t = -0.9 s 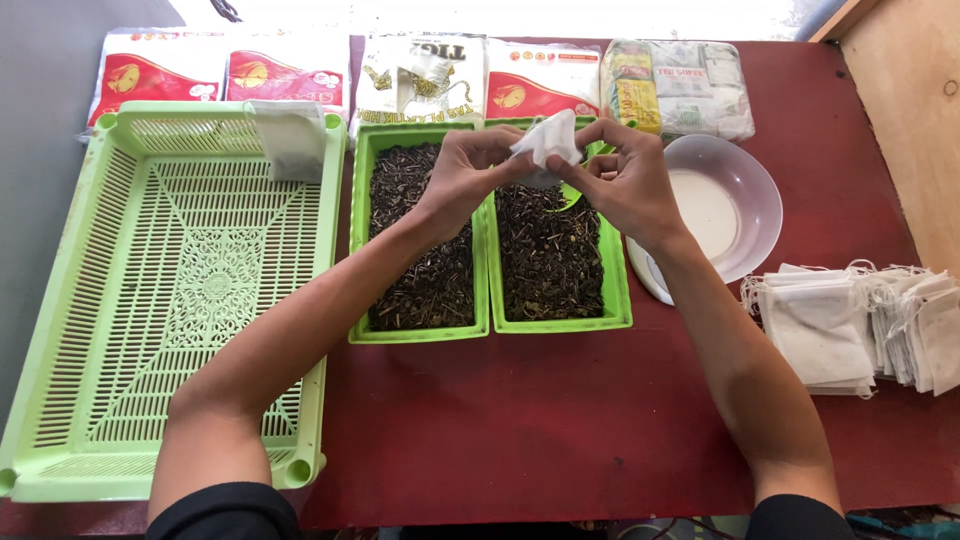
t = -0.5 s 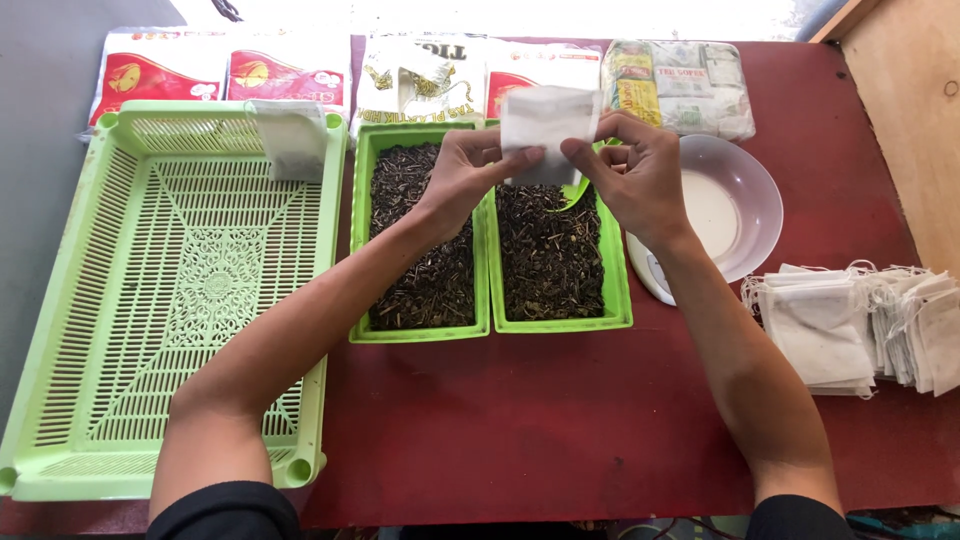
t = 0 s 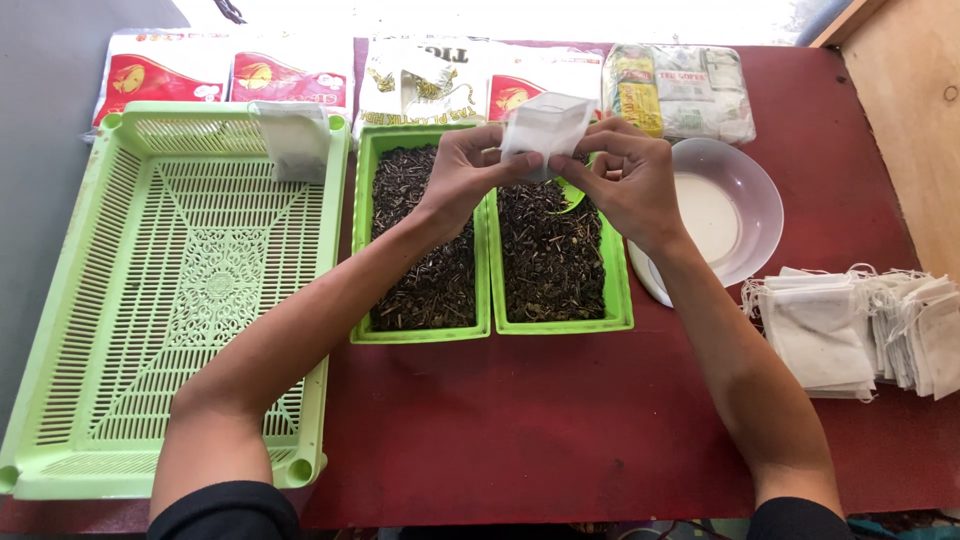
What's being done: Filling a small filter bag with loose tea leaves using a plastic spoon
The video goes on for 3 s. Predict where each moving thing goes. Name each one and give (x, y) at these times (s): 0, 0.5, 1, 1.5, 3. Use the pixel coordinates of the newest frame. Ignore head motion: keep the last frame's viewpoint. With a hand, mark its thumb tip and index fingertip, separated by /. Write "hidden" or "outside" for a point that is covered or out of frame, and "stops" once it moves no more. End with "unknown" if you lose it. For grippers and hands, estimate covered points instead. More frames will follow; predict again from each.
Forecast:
white filter bag: (545, 133) (540, 135) (539, 146) (554, 139) (560, 163)
left hand: (541, 157)/(536, 144) (535, 155)/(532, 131) (548, 165)/(544, 149) (538, 150)/(542, 149) (553, 184)/(535, 198)

